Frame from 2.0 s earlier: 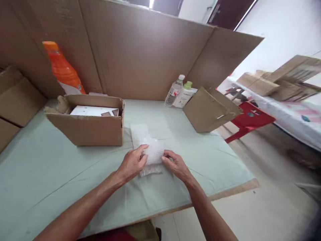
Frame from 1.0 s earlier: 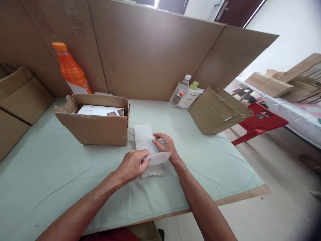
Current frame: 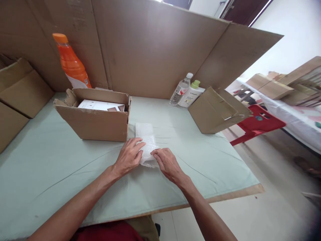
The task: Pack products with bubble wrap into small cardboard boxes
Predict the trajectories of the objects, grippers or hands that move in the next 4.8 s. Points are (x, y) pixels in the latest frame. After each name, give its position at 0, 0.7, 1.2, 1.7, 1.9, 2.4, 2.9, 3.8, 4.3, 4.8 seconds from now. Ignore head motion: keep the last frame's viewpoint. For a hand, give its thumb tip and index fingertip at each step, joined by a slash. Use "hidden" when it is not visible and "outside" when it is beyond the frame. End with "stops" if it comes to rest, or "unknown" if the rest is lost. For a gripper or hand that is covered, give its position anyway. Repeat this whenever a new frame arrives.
rolled bubble wrap strip: (147, 147) (144, 144) (139, 168) (139, 161) (126, 175) (125, 175) (100, 150) (5, 55) (101, 71) (12, 59)
cardboard box with white product carton: (99, 117) (99, 117) (99, 117) (99, 117) (99, 117) (99, 117) (99, 117) (99, 117) (107, 118) (106, 118)
left hand: (141, 150)/(147, 144) (138, 151)/(140, 144) (130, 178)/(137, 168) (128, 165)/(126, 152) (124, 177)/(122, 156) (123, 188)/(122, 157) (84, 158)/(82, 134) (59, 110)/(63, 100) (90, 96)/(91, 98) (74, 110)/(77, 103)
right hand: (156, 154)/(152, 156) (153, 165)/(148, 158) (149, 181)/(140, 174) (145, 173)/(141, 164) (136, 180)/(134, 170) (135, 170)/(134, 166) unknown

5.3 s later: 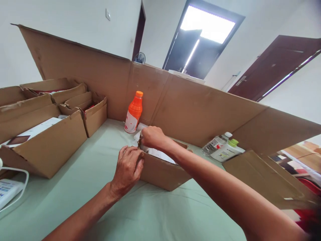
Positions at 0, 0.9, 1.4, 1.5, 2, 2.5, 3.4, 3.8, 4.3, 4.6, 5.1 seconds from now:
rolled bubble wrap strip: (182, 164) (173, 191) (173, 191) (173, 191) (173, 191) hidden hidden hidden hidden hidden hidden
cardboard box with white product carton: (163, 167) (163, 165) (178, 182) (179, 186) (108, 147) (109, 124) (104, 119) stops
flat bubble wrap sheet: hidden hidden (145, 139) (145, 139) (145, 139) (145, 139) (145, 139) (147, 145) (149, 145) (148, 145) (174, 168)
left hand: (140, 159)/(145, 156) (128, 164)/(124, 147) (150, 197)/(147, 171) (147, 213)/(144, 181) (104, 187)/(90, 169) (109, 150)/(103, 140) (104, 147)/(105, 141) (105, 150)/(107, 145) (110, 150)/(108, 147) stops
right hand: (145, 143)/(143, 141) (207, 170)/(203, 167) (189, 196)/(188, 191) (190, 204)/(190, 199) (127, 159)/(130, 145) (109, 147)/(115, 137) (130, 145)/(125, 139) (156, 152)/(150, 149) (147, 161)/(149, 158) (145, 159)/(146, 155) (186, 177)/(183, 178)

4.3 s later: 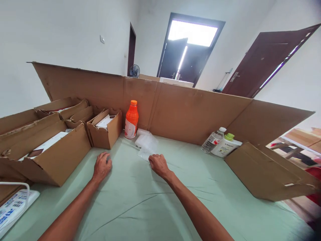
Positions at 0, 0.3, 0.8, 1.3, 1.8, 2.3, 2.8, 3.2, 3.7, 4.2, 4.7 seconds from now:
flat bubble wrap sheet: (147, 148) (147, 148) (172, 166) (195, 187) (191, 193) (162, 191) (162, 191) (162, 191) (162, 191) (160, 190) (154, 148)
left hand: (112, 156)/(110, 154) (112, 157)/(110, 154) (112, 157)/(109, 154) (140, 174)/(142, 161) (176, 180)/(173, 179) (145, 175)/(146, 165) (145, 178)/(148, 174) (145, 178)/(148, 175) (144, 178)/(147, 176) (142, 177)/(145, 177) (145, 138)/(142, 135)
right hand: (147, 163)/(148, 160) (145, 161)/(146, 157) (182, 172)/(181, 174) (214, 203)/(214, 204) (217, 205)/(214, 207) (200, 199)/(199, 199) (145, 146)/(146, 141) (145, 149)/(144, 142) (161, 161)/(159, 157) (179, 191)/(178, 183) (185, 193)/(183, 184)

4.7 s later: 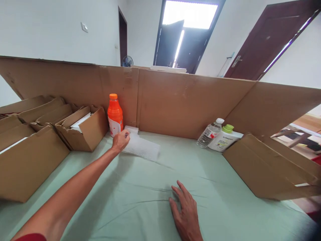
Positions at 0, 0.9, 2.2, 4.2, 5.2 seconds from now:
cardboard box with purple-white packs: (268, 169) (268, 169) (221, 186) (122, 181) (119, 165)
flat bubble wrap sheet: (141, 147) (133, 145) (132, 148) (138, 138) (161, 208)
left hand: (131, 136)/(128, 134) (133, 151)/(133, 146) outside/(132, 233) (94, 201)/(94, 189) unknown
right hand: (173, 198)/(172, 188) (172, 206)/(169, 192) (251, 209)/(242, 207) (146, 133)/(151, 134) (158, 203)/(156, 198)

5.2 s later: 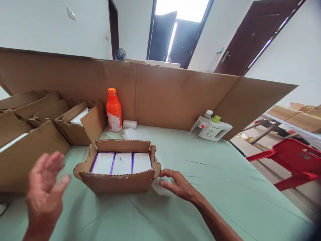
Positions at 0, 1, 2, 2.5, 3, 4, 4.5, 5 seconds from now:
cardboard box with purple-white packs: (119, 169) (119, 169) (119, 169) (119, 169) (119, 169) (119, 169) (119, 169) (120, 160)
flat bubble wrap sheet: (161, 187) (158, 178) (141, 221) (142, 225) (141, 223) (127, 143) (39, 153) (39, 153)
right hand: (159, 182)/(157, 179) (167, 199)/(155, 183) (156, 194)/(155, 183) (163, 211)/(164, 192) (168, 211)/(162, 199) (138, 137)/(143, 141) (164, 159)/(162, 154) (136, 165)/(140, 164)

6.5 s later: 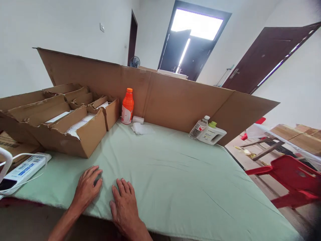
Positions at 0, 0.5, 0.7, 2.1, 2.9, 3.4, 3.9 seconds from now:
small folded bubble wrap piece: (141, 129) (141, 129) (141, 129) (141, 129) (141, 129) (137, 126) (126, 124)
left hand: (100, 177)/(102, 171) (99, 176)/(103, 171) (98, 177)/(102, 171) (99, 177)/(102, 172) (127, 149)/(128, 141) (131, 155)/(131, 146) (132, 154)/(131, 146)
right hand: (110, 203)/(111, 187) (110, 202)/(110, 189) (110, 202)/(110, 189) (110, 205)/(110, 193) (113, 204)/(111, 203) (133, 129)/(137, 123) (120, 124)/(124, 120)

